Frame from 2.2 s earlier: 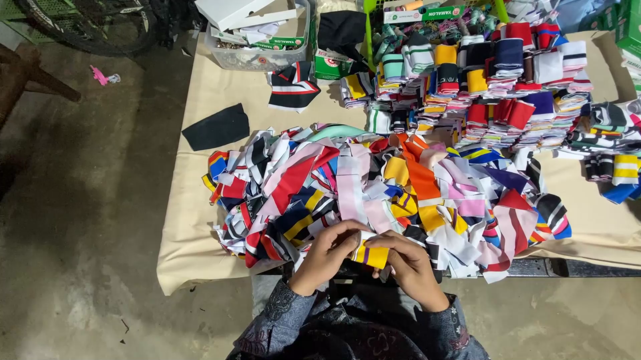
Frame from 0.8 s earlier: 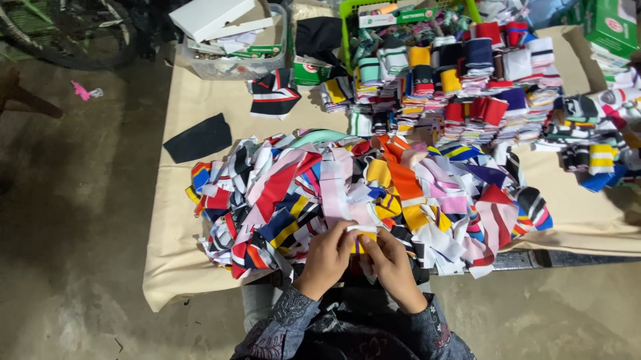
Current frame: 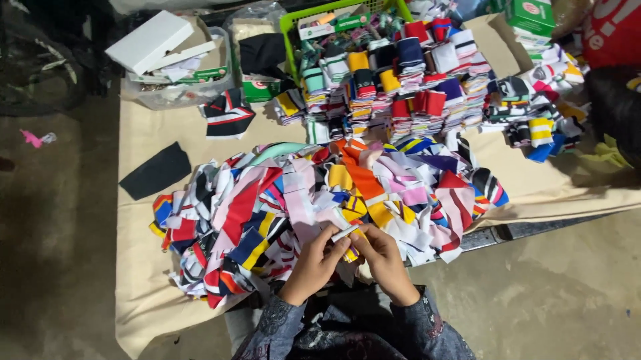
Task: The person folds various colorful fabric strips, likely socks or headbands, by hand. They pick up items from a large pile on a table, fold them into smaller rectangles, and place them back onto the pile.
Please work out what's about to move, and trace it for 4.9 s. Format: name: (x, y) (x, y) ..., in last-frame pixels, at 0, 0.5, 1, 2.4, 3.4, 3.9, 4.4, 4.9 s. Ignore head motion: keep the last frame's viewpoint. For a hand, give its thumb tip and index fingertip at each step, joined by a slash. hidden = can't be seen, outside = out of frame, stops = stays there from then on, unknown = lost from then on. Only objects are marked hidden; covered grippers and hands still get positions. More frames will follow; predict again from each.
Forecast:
yellow striped fabric strip: (350, 241) (352, 239) (340, 249) (287, 98) stops
pale pink fabric strip: (329, 212) (329, 212) (329, 212) (329, 212) (329, 212) (329, 212) (334, 228) (331, 190)
left hand: (348, 242)/(353, 230) (355, 238)/(351, 234) (339, 242)/(338, 242) (285, 90)/(279, 91) (291, 229)/(281, 197) (286, 235)/(278, 211) (301, 250)/(295, 220) (275, 288)/(272, 288)
right hand: (353, 234)/(346, 239) (352, 243)/(351, 235) (344, 246)/(338, 238) (344, 186)/(342, 186) (351, 216)/(347, 199) (374, 211)/(377, 201) (338, 271)/(337, 257) (349, 213)/(354, 190)

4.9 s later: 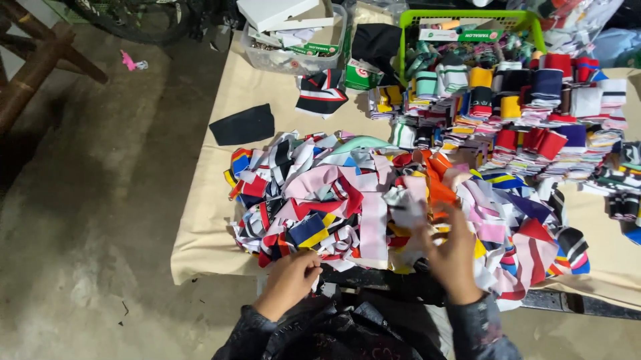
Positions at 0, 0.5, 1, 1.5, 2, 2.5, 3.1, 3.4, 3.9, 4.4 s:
black patterned strip with red edge: hidden (355, 282) (393, 274) (377, 292) (368, 266) (353, 243) (353, 234) (377, 264) (321, 237) (395, 256)
left hand: (320, 271)/(317, 270) (314, 269)/(321, 265) (411, 324)/(417, 318) (370, 294)/(375, 263) (318, 248)/(328, 241) (304, 222)/(298, 207) (354, 247)/(359, 227) (369, 259)/(384, 229) (276, 181)/(266, 165) (375, 278)/(376, 277)
right hand: (422, 226)/(434, 206) (361, 278)/(362, 269) (406, 275)/(397, 256) (380, 304)/(369, 289) (407, 291)/(411, 278) (437, 279)/(434, 278) (379, 298)/(383, 287) (383, 296)/(372, 267) (368, 322)/(363, 330) (413, 250)/(402, 241)

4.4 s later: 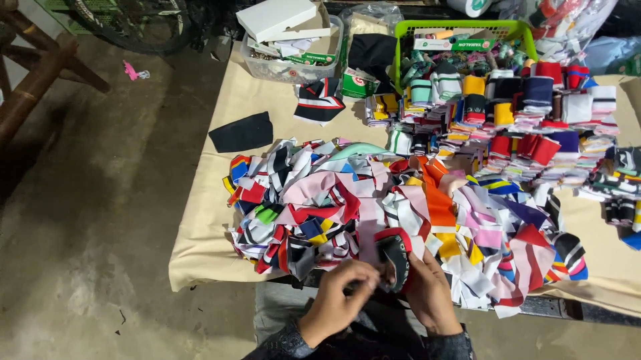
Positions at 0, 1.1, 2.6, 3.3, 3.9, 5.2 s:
black patterned strip with red edge: (393, 260) (375, 282) (374, 280) (370, 283) (364, 286) (406, 242)
left hand: (373, 282)/(373, 281) (371, 282)/(373, 271) (382, 282)/(380, 278) (381, 285)/(372, 278) (331, 284)/(327, 281) (366, 234)/(362, 227)
right hand: (411, 254)/(400, 245) (375, 287)/(371, 287) (385, 276)/(377, 272) (381, 288)/(380, 289) (438, 299)/(427, 300) (476, 244)/(476, 246)

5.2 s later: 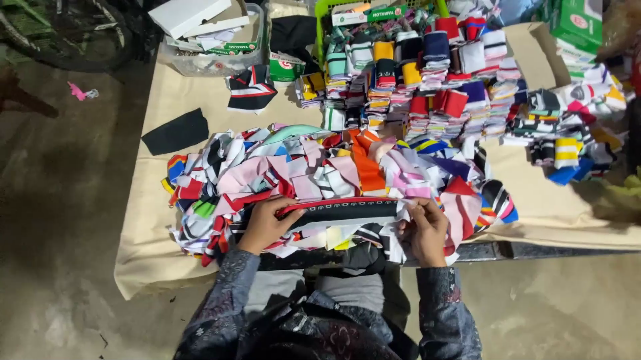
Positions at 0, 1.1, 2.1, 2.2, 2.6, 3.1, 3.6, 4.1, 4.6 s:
black patterned strip with red edge: (343, 212) (339, 218) (339, 200) (348, 198) (325, 212) (310, 224) (320, 226) (313, 246) (313, 254)
left hand: (302, 210)/(300, 204) (295, 224)/(292, 219) (284, 199)/(280, 189) (291, 197)/(289, 189) (319, 212)/(315, 208) (308, 221)/(309, 217) (317, 238)/(323, 234) (304, 238)/(297, 227) (301, 250)/(306, 238)
right hand: (408, 203)/(408, 205) (404, 207)/(404, 211) (419, 192)/(422, 191) (424, 195)/(427, 195) (344, 214)/(348, 209) (316, 227)/(316, 218) (330, 248)/(323, 213) (320, 259)/(325, 261) (316, 266)/(324, 270)

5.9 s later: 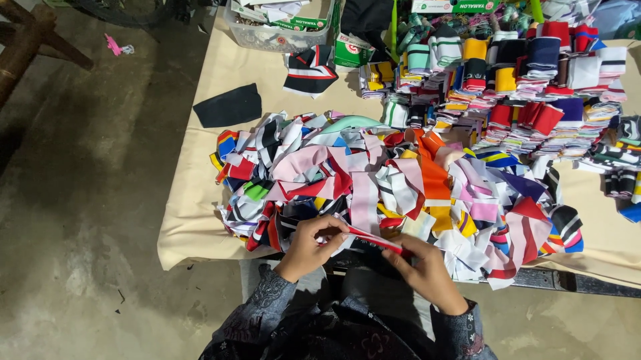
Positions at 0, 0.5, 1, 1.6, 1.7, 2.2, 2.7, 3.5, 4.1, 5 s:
black patterned strip with red edge: (371, 243) (370, 230) (391, 231) (365, 226) (365, 221) (390, 199) (380, 148) (391, 140) stops
left hand: (347, 236)/(349, 233) (354, 234)/(364, 215) (367, 231)/(371, 218) (363, 217)/(372, 217) (364, 219)/(371, 220) (380, 202)/(392, 200) (371, 150)/(379, 145) (381, 140)/(392, 137) (377, 140)/(383, 127) (392, 144)/(389, 137)
right hand: (383, 255)/(381, 247) (399, 237)/(389, 223) (417, 222)/(416, 219) (358, 239)/(358, 227) (353, 240)/(357, 229) (380, 211)/(383, 190) (382, 153)/(385, 147) (397, 147)/(400, 144) (398, 141)/(404, 134) (401, 134)/(403, 130)

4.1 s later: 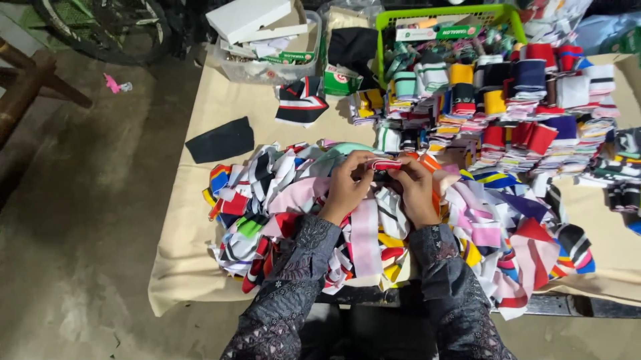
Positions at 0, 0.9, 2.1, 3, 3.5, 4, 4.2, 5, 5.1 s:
black patterned strip with red edge: (385, 168) (387, 171) (382, 164) (417, 151) (403, 158) (433, 149) (401, 160) (373, 155) (381, 154)
left hand: (370, 170)/(375, 156) (385, 172)/(382, 164) (381, 166)/(377, 166) (386, 171)/(381, 158) (391, 167)/(383, 155) (385, 172)/(374, 181) (385, 172)/(381, 160) (379, 149)/(373, 148) (389, 150)/(383, 148)
right hand: (392, 168)/(397, 161) (394, 161)/(395, 157) (384, 169)/(384, 160) (423, 153)/(421, 150) (407, 159)/(405, 157) (434, 153)/(432, 152) (406, 155)/(409, 148) (387, 169)/(390, 163) (388, 168)/(395, 161)

